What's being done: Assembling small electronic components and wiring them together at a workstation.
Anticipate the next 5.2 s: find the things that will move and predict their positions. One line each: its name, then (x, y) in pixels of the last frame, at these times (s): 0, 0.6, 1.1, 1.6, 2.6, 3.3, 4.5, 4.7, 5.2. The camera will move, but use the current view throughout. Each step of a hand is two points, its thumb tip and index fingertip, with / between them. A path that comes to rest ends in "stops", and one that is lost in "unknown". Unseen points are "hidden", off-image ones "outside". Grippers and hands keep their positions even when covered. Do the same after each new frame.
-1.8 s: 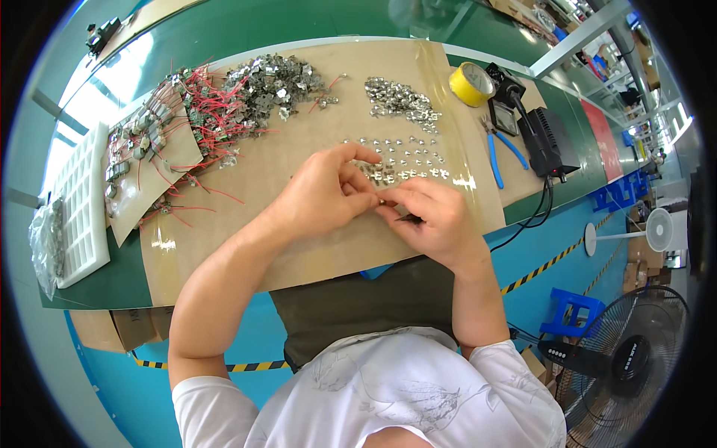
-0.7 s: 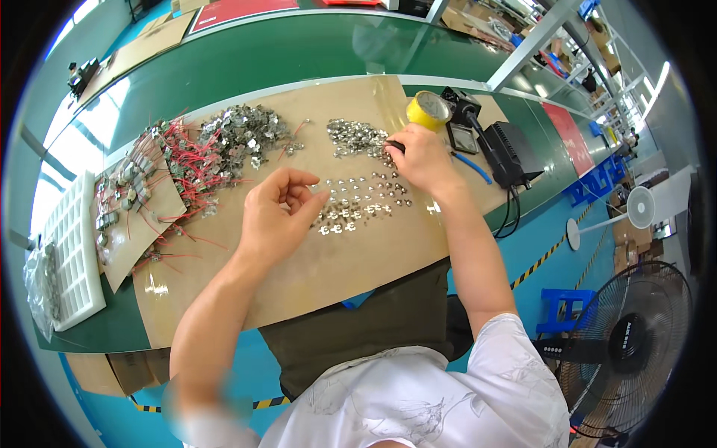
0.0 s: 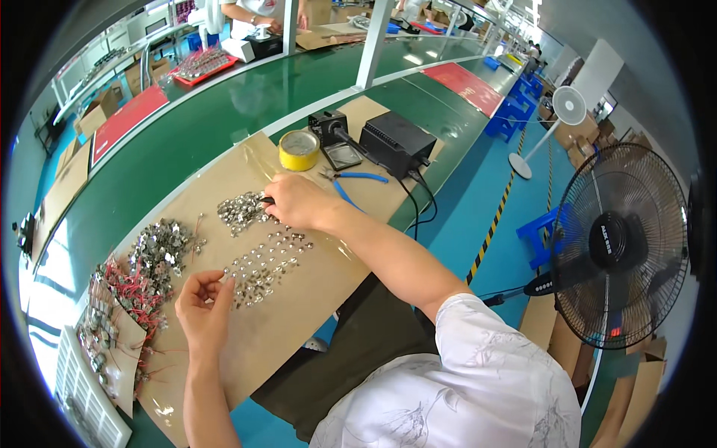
black tweezers: (268, 200) (278, 304) (285, 311) (292, 306) (314, 294) (314, 294) (307, 301) (299, 310) (318, 317)
small silver metal contact: hidden (260, 296) (268, 306) (277, 315) (284, 312) (285, 312) (287, 317) (284, 319) (288, 314)
left hand: (228, 283)/(219, 275) (260, 310)/(253, 296) (264, 313)/(264, 305) (271, 321)/(272, 316) (277, 316)/(274, 304) (275, 316)/(273, 306) (281, 322)/(273, 312) (281, 323)/(273, 314) (286, 318)/(278, 308)
right hand: (267, 209)/(270, 201) (284, 307)/(264, 294) (285, 313)/(256, 289) (295, 315)/(284, 304) (303, 309)/(291, 301) (302, 310)/(290, 302) (303, 316)/(298, 310) stops

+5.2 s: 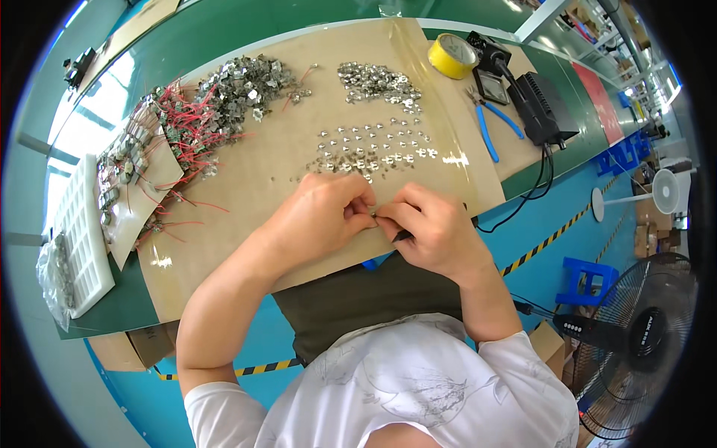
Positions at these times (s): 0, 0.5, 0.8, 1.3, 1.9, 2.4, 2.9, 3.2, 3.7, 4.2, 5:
black tweezers: (404, 234) (418, 223) (414, 200) (408, 231) (422, 151) (429, 102) (406, 208) (406, 214) (422, 184) (431, 201) (423, 205)
small silver metal contact: (373, 214) (374, 218) (372, 204) (375, 204) (423, 116) hidden hidden hidden hidden hidden hidden
small silver metal contact: hidden hidden hidden hidden hidden (406, 103) (376, 199) (373, 207) (377, 206) stops
left hand: (368, 217)/(366, 202) (370, 219)/(371, 210) (362, 207)/(366, 202) (365, 207)/(378, 172) (366, 188)/(366, 164) (366, 187)/(365, 167) (371, 204)/(370, 185) (369, 209)/(373, 193) (366, 212)/(373, 207) (364, 208)/(371, 196) (363, 208)/(370, 195)
right hand: (391, 223)/(390, 216) (403, 209)/(406, 208) (402, 183)/(399, 182) (394, 217)/(387, 208) (433, 124)/(428, 116) (414, 105)/(413, 98) (391, 206)/(388, 198) (390, 211)/(383, 207) (402, 178)/(404, 170) (403, 210)/(398, 197) (396, 215)/(394, 203)

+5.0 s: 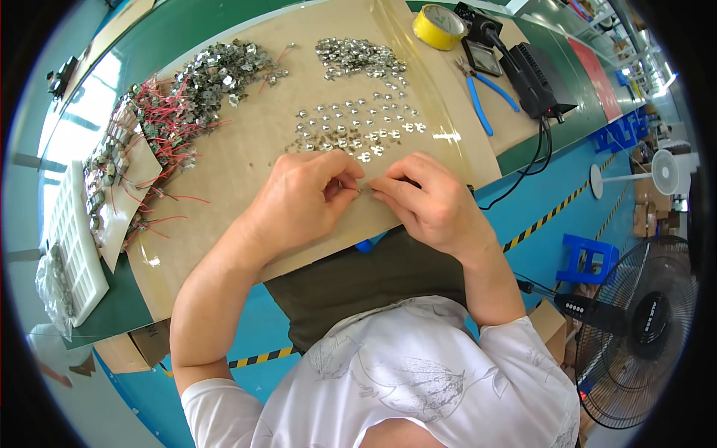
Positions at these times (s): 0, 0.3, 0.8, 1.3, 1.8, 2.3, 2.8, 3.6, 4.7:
black tweezers: (411, 184) (411, 184) (407, 186) (400, 188) (387, 199) (427, 147) (410, 180) (407, 185) (401, 189)
left hand: (347, 190)/(354, 176) (347, 190)/(353, 177) (348, 190)/(353, 177) (353, 193)/(353, 178) (352, 192)/(352, 180) (352, 197)/(358, 191) (347, 191)/(355, 182) stops
right hand: (383, 196)/(379, 183) (383, 196)/(380, 184) (386, 195)/(378, 185) (393, 194)/(386, 184) (376, 195)/(378, 190) (405, 146)/(406, 140) (391, 189)/(380, 177) (387, 195)/(374, 181) (387, 198)/(373, 183)

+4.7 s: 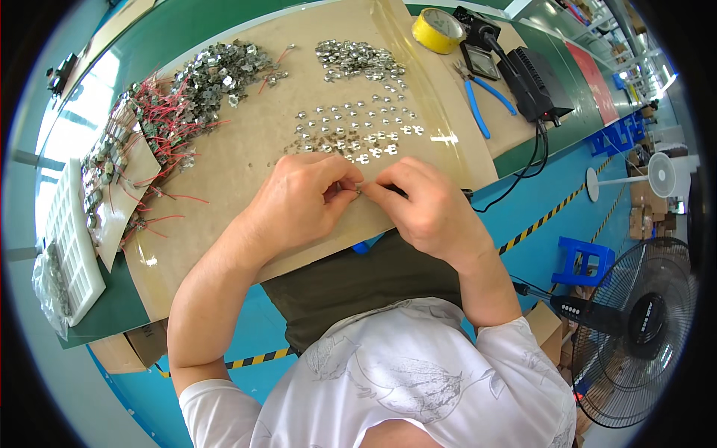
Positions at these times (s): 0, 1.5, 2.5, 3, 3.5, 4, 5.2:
black tweezers: (399, 190) (395, 217) (410, 206) (403, 218) (456, 135) (457, 105) (422, 73)
small silver metal contact: (358, 188) (363, 196) (364, 191) (370, 196) (425, 119) hidden hidden
left hand: (346, 191)/(352, 182) (354, 194)/(357, 174) (351, 191)/(354, 163) (358, 196)/(362, 163) (354, 169)/(348, 148) (352, 171)/(344, 154) (349, 172)/(342, 158)
right hand: (385, 199)/(371, 184) (381, 207)/(377, 192) (389, 194)/(386, 173) (386, 202)/(383, 194) (433, 126)/(430, 116) (435, 108)/(431, 101) (405, 75)/(404, 68)

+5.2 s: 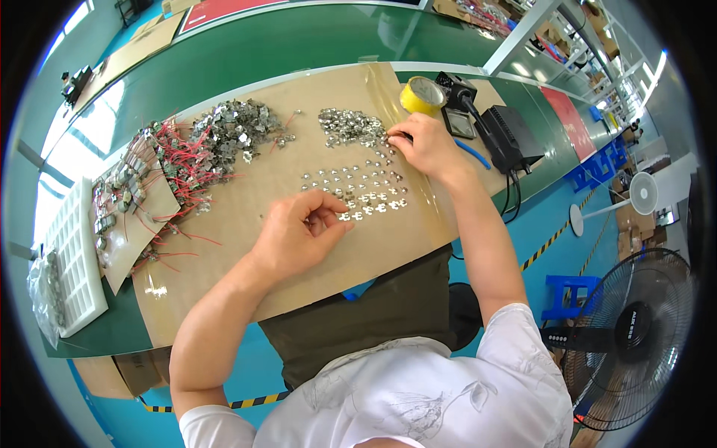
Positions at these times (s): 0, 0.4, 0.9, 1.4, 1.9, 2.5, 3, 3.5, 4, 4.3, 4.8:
black tweezers: (407, 137) (421, 139) (374, 244) (370, 238) (372, 241) (382, 243) (377, 244) (377, 258) (349, 236) (352, 242) (393, 237)
small silver metal contact: (387, 137) (395, 135) (346, 241) (343, 249) (345, 247) (352, 247) (351, 247) (324, 197) (308, 175) (313, 174) (350, 232)
left hand: (344, 226)/(338, 215) (345, 227)/(339, 213) (344, 245)/(343, 233) (334, 246)/(342, 238) (335, 243)/(339, 235) (339, 244)/(345, 227) (337, 244)/(346, 223) (315, 204)/(313, 180) (304, 183)/(290, 155) (308, 181)/(294, 152) (338, 231)/(344, 188)
right hand: (393, 139)/(392, 132) (402, 138)/(402, 134) (356, 250)/(356, 240) (370, 245)/(358, 231) (368, 251)/(362, 237) (368, 249)/(365, 239) (366, 247)/(364, 236) (365, 250)/(362, 243) (335, 235)/(337, 229) (333, 240)/(334, 231) (378, 243)/(370, 227)

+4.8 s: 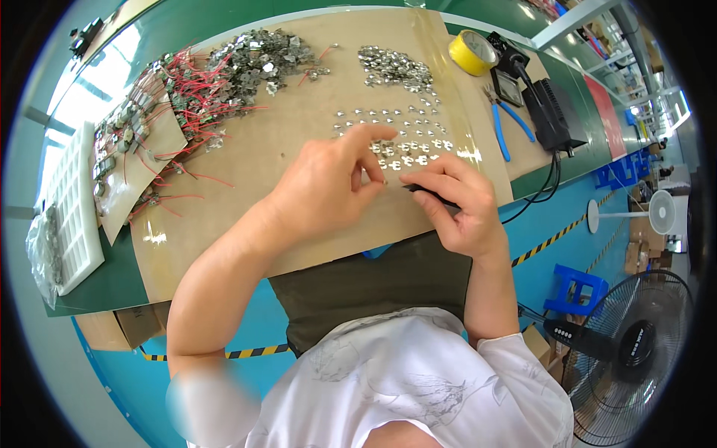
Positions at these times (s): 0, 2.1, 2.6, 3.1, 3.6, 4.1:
black tweezers: (432, 195) (425, 208) (429, 204) (425, 206) (419, 209) (417, 204)
small silver metal contact: (385, 183) hidden (386, 202) (390, 202) (390, 203) (385, 194)
right hand: (414, 200)/(409, 180) (406, 212)/(404, 199) (407, 212)/(402, 198) (409, 214)/(402, 197) (407, 217)/(400, 199) (413, 210)/(414, 200)

